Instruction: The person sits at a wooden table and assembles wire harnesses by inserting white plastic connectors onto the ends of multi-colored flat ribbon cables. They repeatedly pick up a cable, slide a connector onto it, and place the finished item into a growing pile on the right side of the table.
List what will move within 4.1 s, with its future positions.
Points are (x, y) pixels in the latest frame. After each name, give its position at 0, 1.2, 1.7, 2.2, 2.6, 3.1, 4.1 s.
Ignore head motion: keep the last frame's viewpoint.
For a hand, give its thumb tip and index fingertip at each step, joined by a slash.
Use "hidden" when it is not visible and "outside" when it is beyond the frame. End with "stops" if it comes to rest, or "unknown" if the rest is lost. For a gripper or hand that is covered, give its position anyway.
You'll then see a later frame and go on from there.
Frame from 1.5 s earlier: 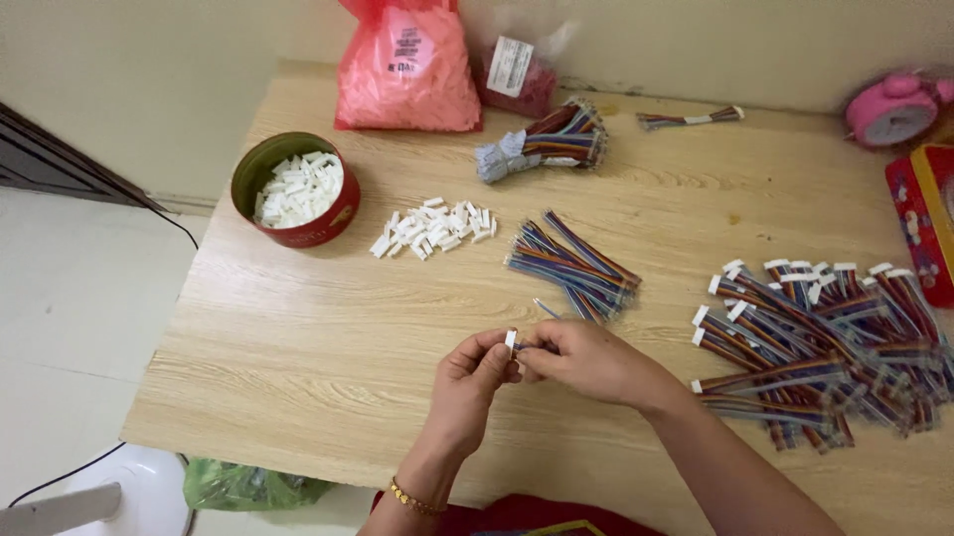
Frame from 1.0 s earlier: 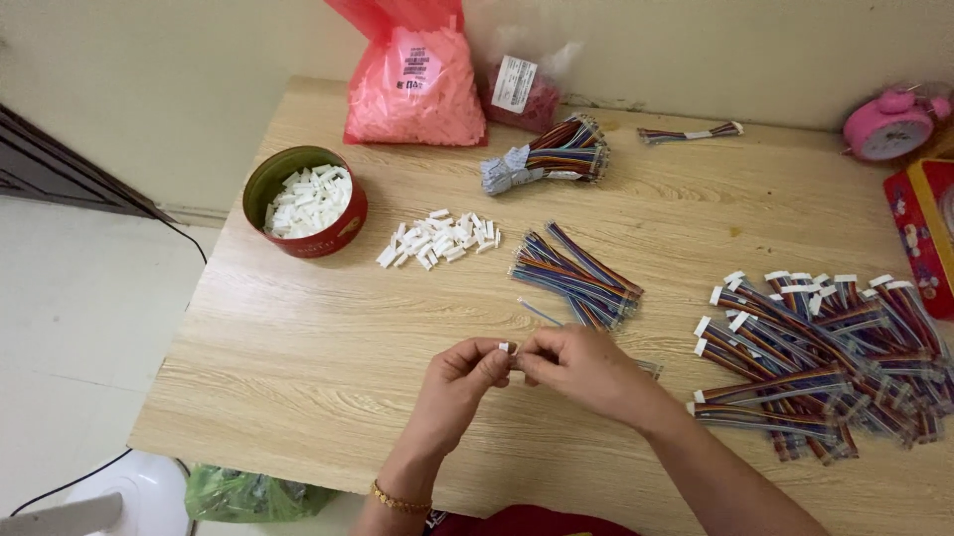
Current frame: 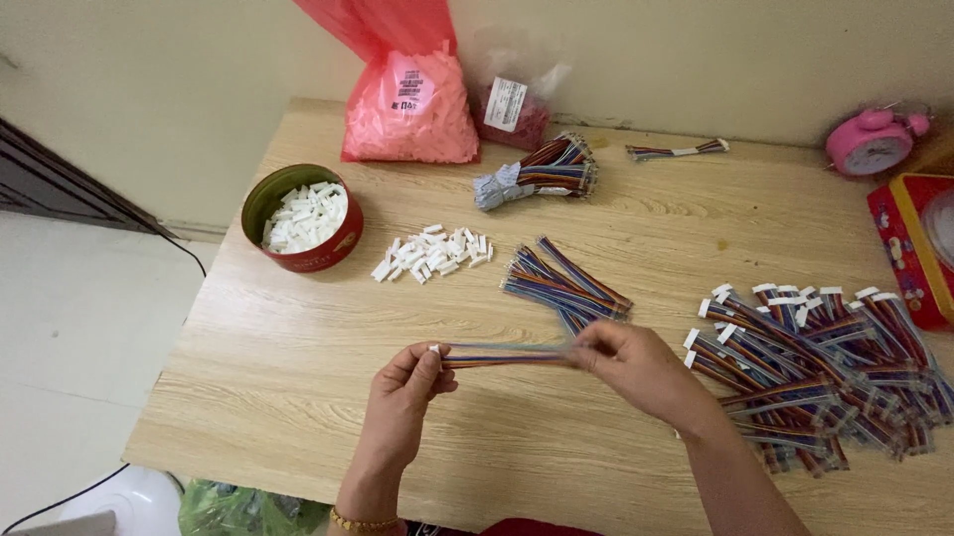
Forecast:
multi-colored ribbon cable with white connector: (510, 356) (515, 356) (542, 360) (551, 363) (547, 372) stops
left hand: (431, 353)/(448, 351) (536, 363)/(544, 363) (479, 332)/(492, 332) (534, 346)/(538, 358) (532, 345)/(541, 355) (526, 351)/(538, 352) (517, 349)/(528, 346)
right hand: (575, 349)/(573, 347) (567, 362)/(559, 370) (615, 358)/(605, 364) (553, 354)/(547, 343) (546, 354)/(542, 359) (555, 356)/(553, 363) (555, 366)/(554, 367)

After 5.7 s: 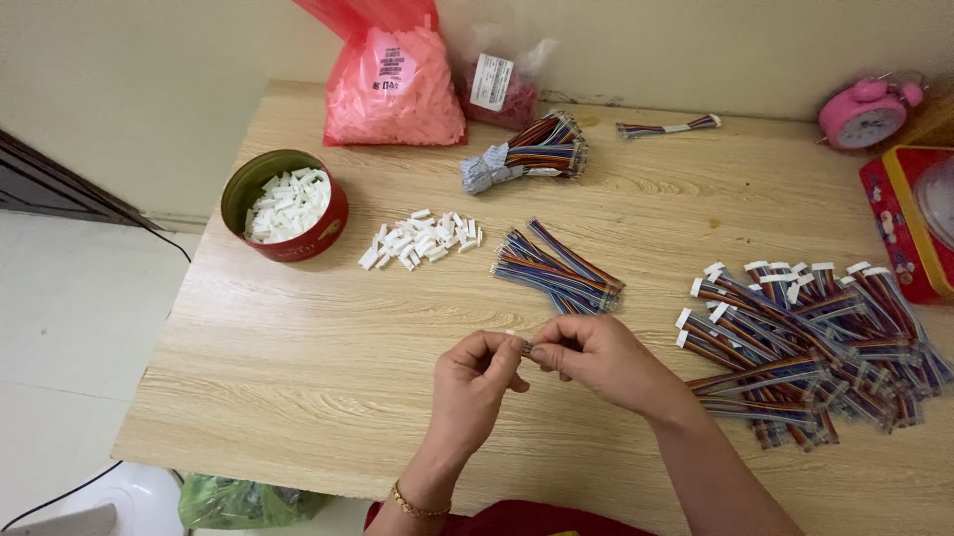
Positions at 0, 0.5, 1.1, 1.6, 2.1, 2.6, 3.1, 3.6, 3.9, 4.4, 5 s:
multi-colored ribbon cable with white connector: (549, 350) (542, 358) (544, 367) (542, 361) (539, 360) (535, 359) (537, 360) (538, 357) (540, 358) (547, 367) (545, 384)
left hand: (516, 344)/(523, 346) (515, 345)/(527, 346) (499, 345)/(501, 340) (500, 348)/(522, 354) (494, 347)/(504, 356) (495, 345)/(505, 354) (496, 343)/(510, 358) (502, 343)/(511, 356) (514, 350)/(524, 353) (518, 357)/(529, 363) (520, 370)/(527, 380)
right hand: (534, 352)/(531, 356) (534, 351)/(533, 358) (532, 353)/(534, 361) (532, 351)/(534, 355) (525, 354)/(531, 359) (524, 352)/(533, 360) (530, 357)/(537, 358) (528, 352)/(538, 357) (529, 353)/(540, 357) (533, 358)/(547, 363) (543, 367)/(554, 371)

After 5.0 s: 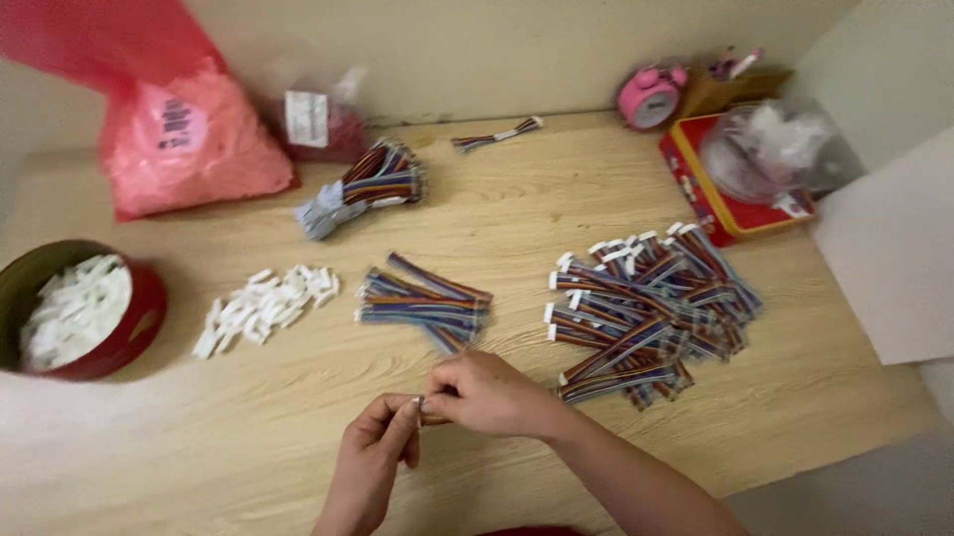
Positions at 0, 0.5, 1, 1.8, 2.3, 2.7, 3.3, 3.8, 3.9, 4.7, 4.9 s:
multi-colored ribbon cable with white connector: (443, 412) (628, 290) (618, 282) stops
multi-colored ribbon cable: hidden (428, 303) (429, 305) (342, 344) (350, 333) (354, 344) (384, 365) (397, 358) (396, 356) (377, 362) (380, 361)
left hand: (414, 408)/(424, 415) (392, 401)/(401, 383) (402, 413)/(411, 395) (393, 372)/(402, 368) (398, 374)/(407, 381) (393, 376)/(404, 375) (268, 376)/(289, 364) (298, 373)/(322, 360) (302, 372)/(324, 356) (377, 370)/(399, 368) (361, 370)/(382, 361)
right hand: (430, 401)/(443, 401) (532, 273)/(537, 264) (474, 321)/(479, 306) (434, 359)/(415, 368) (421, 378)/(416, 369) (425, 373)/(425, 372) (453, 371)/(454, 374) (466, 363)/(466, 366) (466, 363)/(468, 365) (454, 375)/(454, 377) (460, 369)/(461, 370)

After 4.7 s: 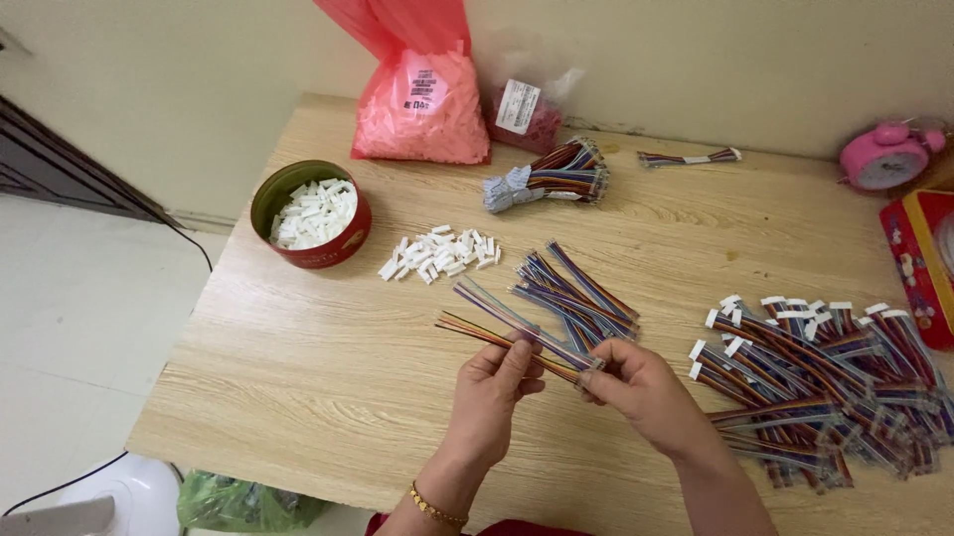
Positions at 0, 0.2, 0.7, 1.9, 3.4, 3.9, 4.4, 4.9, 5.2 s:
multi-colored ribbon cable: (522, 337) (524, 337) (549, 343) (565, 357) (564, 371) (564, 371) (564, 377) (571, 387) (576, 398)
left hand: (521, 344)/(538, 349) (509, 338)/(526, 337) (467, 324)/(486, 321) (518, 354)/(526, 348) (507, 358)/(505, 363) (515, 354)/(524, 346) (511, 355)/(528, 359) (512, 378)/(538, 382) (492, 374)/(536, 384)
right hand: (586, 375)/(584, 377) (591, 372)/(590, 374) (606, 370)/(599, 368) (542, 359)/(531, 361) (535, 373)/(529, 371) (541, 370)/(532, 370) (545, 380)/(535, 381) (540, 396)/(533, 401) (545, 402)/(542, 401)

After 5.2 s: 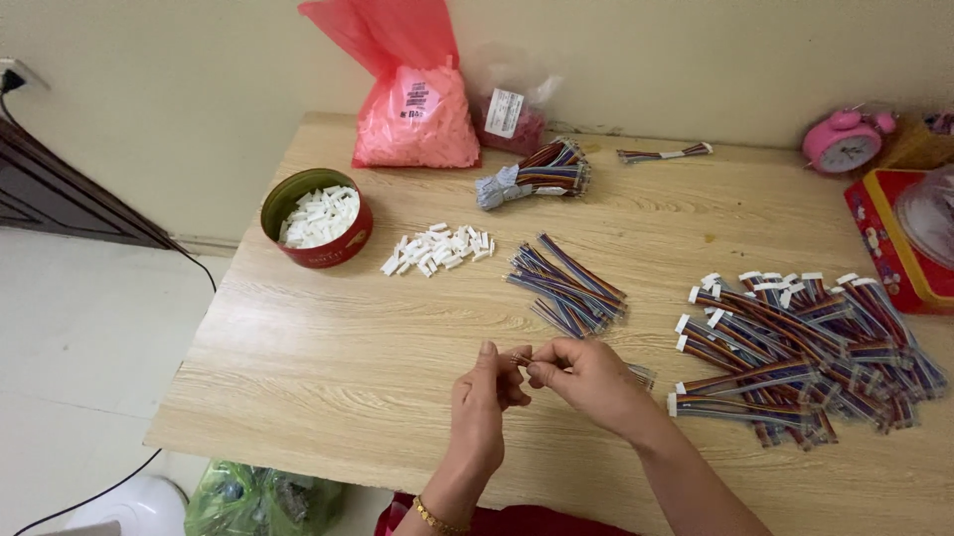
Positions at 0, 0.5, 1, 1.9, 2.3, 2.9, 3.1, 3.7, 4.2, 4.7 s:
multi-colored ribbon cable: (563, 363) (544, 344) (548, 341) (549, 347) stops
left hand: (485, 345)/(527, 355) (509, 342)/(523, 345) (488, 337)/(512, 324) (494, 343)/(511, 346) (501, 343)/(513, 350) (507, 350)/(512, 349) (504, 349)/(513, 347) (504, 352)/(510, 352) (502, 352)/(504, 353) (501, 344)/(511, 350)
right hand: (535, 368)/(533, 369) (522, 356)/(512, 363) (527, 344)/(523, 356) (521, 350)/(514, 351) (520, 357)/(515, 358) (520, 353)/(518, 354) (521, 354)/(518, 351) (522, 356)/(518, 365) stops

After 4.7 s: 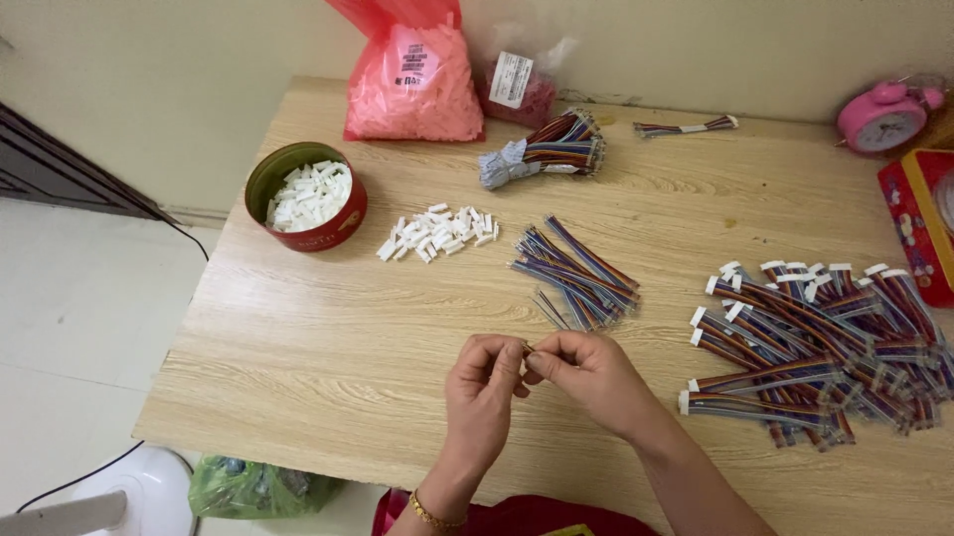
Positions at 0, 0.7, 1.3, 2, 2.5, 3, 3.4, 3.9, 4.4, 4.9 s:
multi-colored ribbon cable: (568, 354) (563, 354) (561, 349) (563, 346) (568, 354) (568, 353) (565, 352) (564, 350) (567, 361) (551, 345)

